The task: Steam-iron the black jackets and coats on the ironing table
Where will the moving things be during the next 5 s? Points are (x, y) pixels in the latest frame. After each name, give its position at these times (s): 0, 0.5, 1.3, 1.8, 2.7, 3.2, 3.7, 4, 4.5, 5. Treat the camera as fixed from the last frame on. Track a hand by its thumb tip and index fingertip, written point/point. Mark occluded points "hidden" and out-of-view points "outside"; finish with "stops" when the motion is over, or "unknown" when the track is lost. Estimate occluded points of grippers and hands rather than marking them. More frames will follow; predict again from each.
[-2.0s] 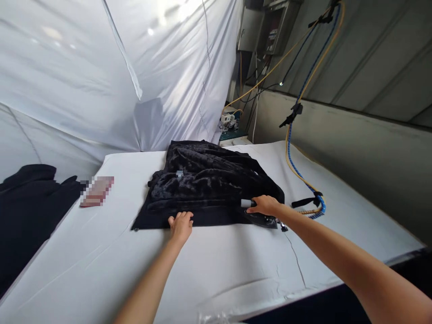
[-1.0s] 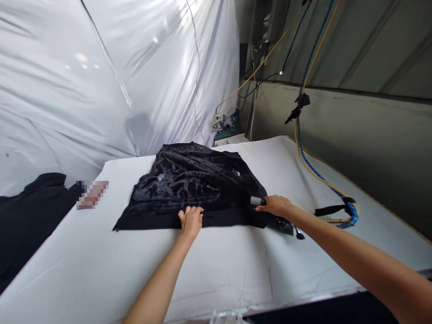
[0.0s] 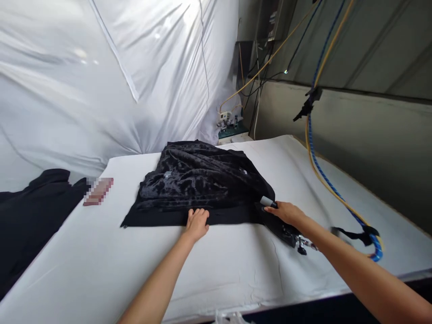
black fleece-lined jacket: (199, 185) (199, 185) (194, 188) (194, 187) (198, 183) (192, 195) (201, 179) (194, 180) (194, 187) (185, 193)
black steam iron with hose: (281, 223) (285, 229) (266, 225) (277, 229) (292, 205) stops
left hand: (207, 224)/(208, 219) (186, 225)/(192, 227) (203, 211)/(203, 210) (203, 210)/(204, 209) (174, 209)/(179, 207) (171, 212)/(156, 202) (162, 181)/(161, 174) (179, 210)/(181, 206) (169, 217)/(179, 209) (195, 215)/(188, 202)
right hand: (264, 206)/(273, 209) (268, 213)/(277, 216) (250, 208)/(261, 212) (257, 212)/(266, 213) (279, 185)/(289, 189) (215, 160)/(226, 157) unknown

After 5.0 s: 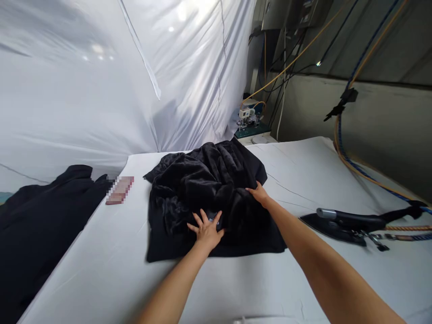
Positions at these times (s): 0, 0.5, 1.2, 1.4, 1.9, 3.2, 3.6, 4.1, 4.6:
black fleece-lined jacket: (209, 200) (221, 194) (228, 200) (227, 199) (219, 202) (232, 203) stops
black steam iron with hose: (341, 226) (341, 226) (341, 226) (341, 226) (341, 226) (341, 226) (345, 229) (368, 247) (308, 247)
left hand: (224, 228)/(215, 211) (216, 213)/(215, 206) (197, 242)/(211, 236) (208, 244)/(214, 232) (219, 252)/(222, 235) (299, 255)/(291, 230) (301, 256)/(290, 230) (286, 244)/(283, 229) (235, 240)/(238, 230)
right hand: (250, 183)/(262, 177) (289, 214)/(299, 214) (254, 233)/(254, 227) (243, 232)/(248, 216) (293, 236)/(294, 229) (297, 247)/(300, 233) (332, 221)/(335, 213) (354, 230)/(364, 238) (298, 244)/(307, 241)

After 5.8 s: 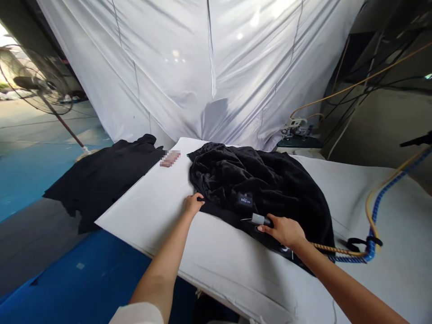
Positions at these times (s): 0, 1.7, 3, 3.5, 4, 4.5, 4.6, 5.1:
black steam iron with hose: (271, 234) (228, 212) (207, 200) (206, 202) (249, 226) (245, 223) (240, 219) (229, 214)
right hand: (259, 224)/(266, 220) (215, 201)/(226, 205) (197, 189)/(208, 191) (194, 191)/(206, 195) (235, 210)/(247, 215) (234, 210)/(243, 208) (228, 207)/(237, 206) (217, 203)/(227, 203)

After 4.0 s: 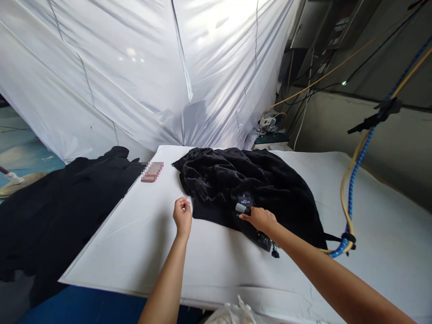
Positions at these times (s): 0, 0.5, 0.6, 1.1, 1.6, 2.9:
black steam iron with hose: (254, 226) (250, 225) (244, 222) (231, 219) (216, 214) (337, 256)
left hand: (186, 204)/(186, 199) (192, 203)/(191, 199) (191, 204)/(196, 202) (189, 207)/(192, 194) (187, 205)/(181, 194) (246, 209)/(252, 205)
right hand: (240, 214)/(250, 216) (240, 215)/(245, 210) (233, 212)/(240, 209) (221, 211)/(229, 208) (207, 208)/(214, 205) (313, 238)/(321, 240)

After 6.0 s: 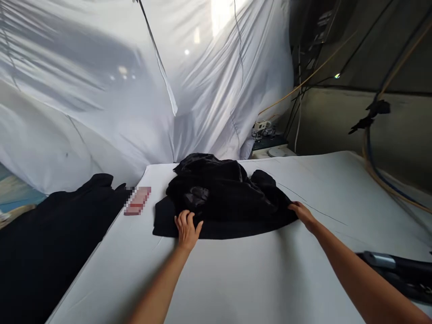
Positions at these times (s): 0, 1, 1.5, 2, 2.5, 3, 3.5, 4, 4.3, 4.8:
black fleece-lined jacket: (219, 200) (234, 225) (242, 227) (242, 227) (242, 227) (242, 227) (242, 227) (242, 227) (242, 227) hidden
black steam iron with hose: (400, 277) (400, 277) (400, 277) (400, 277) (410, 288) (361, 305) (328, 284) (304, 283) (262, 273) (208, 261)
left hand: (199, 222)/(194, 212) (197, 255)/(203, 241) (214, 255)/(213, 243) (255, 261)/(255, 246) (307, 287)/(283, 245) (256, 269)/(254, 264) (218, 261)/(219, 246) (224, 259)/(217, 241) (189, 246)/(192, 238) unknown

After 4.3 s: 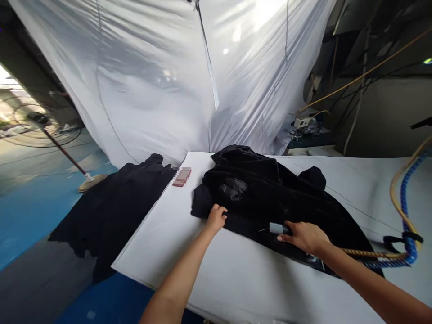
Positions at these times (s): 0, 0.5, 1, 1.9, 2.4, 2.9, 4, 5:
black fleece-lined jacket: (270, 205) hidden hidden (238, 191) stops
black steam iron with hose: (294, 244) (240, 223) (228, 213) (223, 208) (211, 209) (202, 202) (193, 204) (213, 214)
right hand: (278, 233)/(285, 231) (236, 219)/(246, 214) (226, 211)/(238, 210) (223, 204)/(236, 207) (212, 209)/(222, 205) (204, 194)/(215, 197) (190, 199)/(202, 201) (211, 210)/(224, 211)

